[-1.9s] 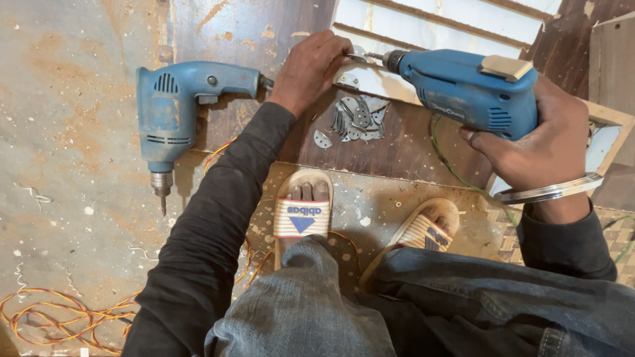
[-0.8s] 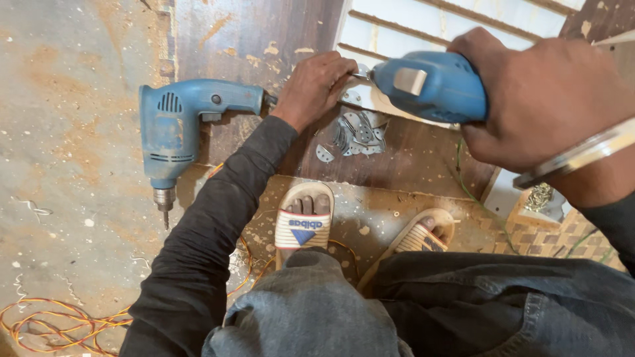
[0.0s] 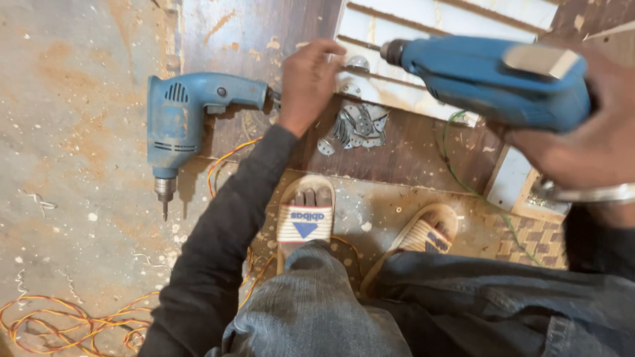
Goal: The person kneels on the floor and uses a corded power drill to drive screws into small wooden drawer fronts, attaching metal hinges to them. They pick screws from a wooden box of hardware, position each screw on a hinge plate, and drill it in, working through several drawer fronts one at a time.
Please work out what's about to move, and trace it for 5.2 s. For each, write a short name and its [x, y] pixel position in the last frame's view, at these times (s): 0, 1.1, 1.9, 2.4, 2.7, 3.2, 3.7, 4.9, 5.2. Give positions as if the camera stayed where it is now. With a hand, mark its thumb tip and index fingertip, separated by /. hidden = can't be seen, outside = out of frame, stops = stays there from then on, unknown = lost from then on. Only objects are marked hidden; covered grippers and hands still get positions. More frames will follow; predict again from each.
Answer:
blue power drill with tan patch and green cord: [486, 79] [467, 99] [470, 92] [474, 74] [452, 71] [436, 46] [412, 41] [476, 137] [473, 141]
handful of small brass screws: hidden [331, 78] [331, 78] hidden hidden hidden [319, 64] [349, 102] [347, 100]
left hand: [346, 46]/[338, 48] [335, 45]/[351, 41] [344, 46]/[353, 50] [350, 57]/[364, 55] [336, 76]/[359, 54] [334, 72]/[357, 44] [313, 44]/[328, 34] [355, 67]/[368, 75] [351, 66]/[366, 71]
right hand: [496, 129]/[511, 60] [461, 143]/[487, 87] [461, 131]/[494, 71] [471, 116]/[497, 46] [454, 115]/[475, 43] [467, 90]/[464, 25] [463, 67]/[428, 3] [473, 175]/[495, 135] [471, 178]/[491, 139]

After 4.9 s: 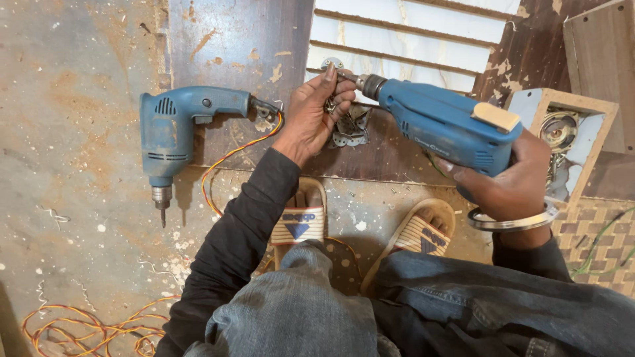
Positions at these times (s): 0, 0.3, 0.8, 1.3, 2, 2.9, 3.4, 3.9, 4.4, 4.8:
blue power drill with tan patch and green cord: [446, 124] [445, 129] [458, 136] [464, 140] [541, 150] [596, 150] [590, 133] [578, 125] [578, 89] [552, 72]
left hand: [330, 70]/[345, 76] [326, 69]/[343, 72] [331, 66]/[346, 68] [340, 70]/[357, 74] [350, 118]/[346, 117] [439, 107]/[436, 91] [430, 98]/[431, 89] [426, 99]/[430, 88] [426, 101]/[431, 87] [429, 109]/[430, 93]
right hand: [447, 162]/[466, 121] [447, 166]/[464, 126] [456, 170]/[475, 119] [478, 164]/[480, 124] [550, 169]/[563, 141] [591, 166]/[627, 139] [577, 146]/[615, 110] [561, 139]/[601, 105] [564, 109]/[597, 59] [537, 103]/[569, 28]

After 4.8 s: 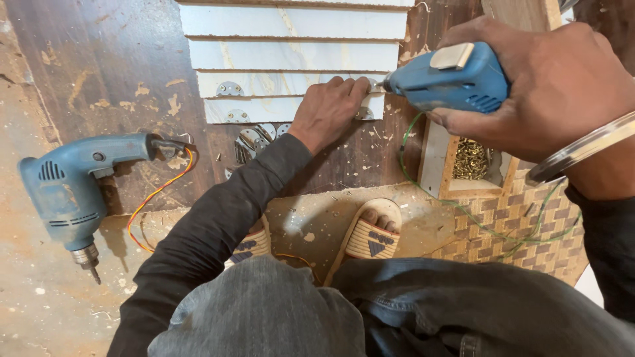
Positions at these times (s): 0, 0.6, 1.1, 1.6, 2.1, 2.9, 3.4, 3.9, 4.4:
blue power drill with tan patch and green cord: [449, 79] [424, 119] [508, 122] [471, 146] [477, 141] [488, 144] [469, 109] [467, 106] [465, 104]
handful of small brass screws: hidden hidden [331, 88] [325, 100] hidden hidden hidden hidden hidden
left hand: [357, 107]/[354, 91] [357, 90]/[354, 85] [336, 60]/[354, 55] [329, 60]/[345, 73] [338, 70]/[347, 61] [353, 76]/[365, 79] [350, 91]/[372, 81] [356, 94]/[373, 83] [358, 98]/[373, 85]
right hand: [439, 114]/[458, 28] [431, 133]/[428, 70] [492, 147]/[527, 96] [460, 172]/[496, 121] [463, 167]/[505, 115] [479, 160]/[519, 111] [455, 131]/[488, 67] stops

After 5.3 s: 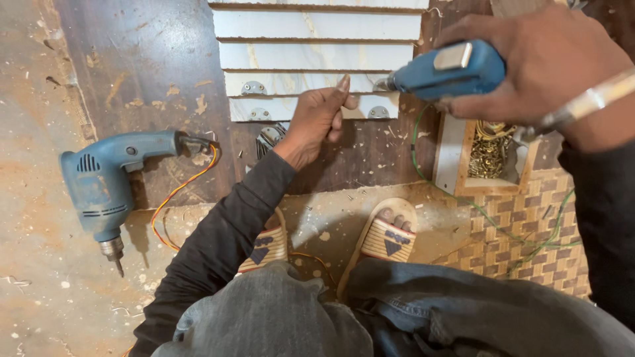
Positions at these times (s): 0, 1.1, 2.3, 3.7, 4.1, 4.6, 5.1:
blue power drill with tan patch and green cord: [446, 72] [408, 152] [418, 155] [532, 126] [522, 103] [511, 89] [506, 67]
left hand: [344, 86]/[354, 109] [303, 81]/[317, 84] [303, 84]/[319, 79] [379, 72]/[365, 69] [387, 68]/[378, 62] stops
right hand: [444, 109]/[451, 41] [413, 179]/[437, 126] [422, 176]/[442, 133] [536, 144]/[570, 100] [516, 126]/[551, 75] [501, 118]/[531, 57] [493, 95]/[522, 41]

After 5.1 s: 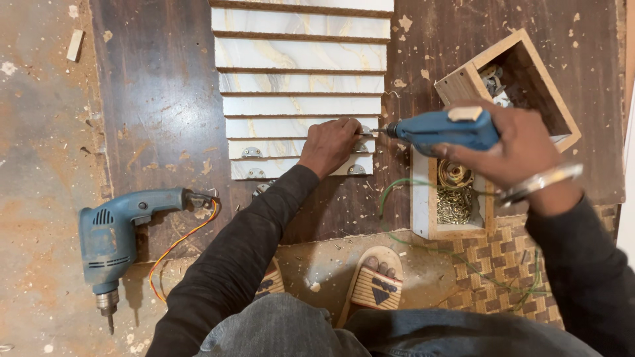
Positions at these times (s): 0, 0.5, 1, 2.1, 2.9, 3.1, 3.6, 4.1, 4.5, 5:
blue power drill with tan patch and green cord: [444, 131] [416, 108] [412, 113] [440, 139] [428, 153] [428, 156] [430, 157] [439, 156] [441, 138] [421, 120]
left hand: [361, 135]/[353, 132] [360, 137]/[353, 134] [360, 139]/[353, 136] [328, 112]/[337, 104] [323, 109]/[339, 109] [323, 108]/[331, 109] [328, 113]/[335, 117] [339, 111]/[345, 117] [352, 120]/[362, 121] [350, 138]/[363, 127]
right hand: [438, 151]/[454, 113] [417, 140]/[424, 89] [416, 139]/[410, 92] [438, 164]/[457, 117] [427, 178]/[445, 134] [427, 180]/[446, 134] [427, 180]/[447, 135] [435, 180]/[455, 133] [437, 154]/[457, 112] [414, 143]/[436, 91]

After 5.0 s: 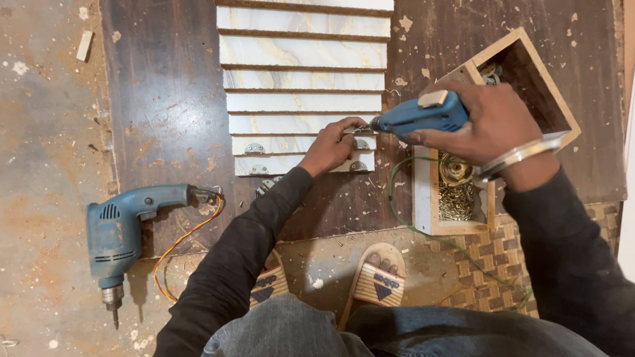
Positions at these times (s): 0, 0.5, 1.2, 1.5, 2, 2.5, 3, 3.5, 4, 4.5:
blue power drill with tan patch and green cord: [422, 115] [395, 94] [406, 139] [388, 144] [374, 154] [371, 160] [376, 164] [391, 157] [392, 159] [383, 166]
handful of small brass screws: hidden [311, 128] [299, 137] [288, 146] [285, 142] hidden hidden hidden hidden hidden
left hand: [352, 135]/[364, 125] [309, 117]/[322, 112] [299, 115]/[310, 113] [289, 124]/[300, 118] [280, 119]/[288, 124] [279, 115]/[286, 125] [281, 118]/[283, 123] [289, 133]/[297, 137] [292, 188]/[288, 182] [290, 187]/[288, 184]
right hand: [415, 137]/[436, 87] [398, 120]/[408, 85] [411, 163]/[417, 114] [386, 172]/[394, 122] [375, 182]/[382, 131] [372, 190]/[379, 137] [377, 191]/[385, 140] [390, 179]/[402, 134] [392, 181]/[404, 137] [385, 192]/[395, 147]

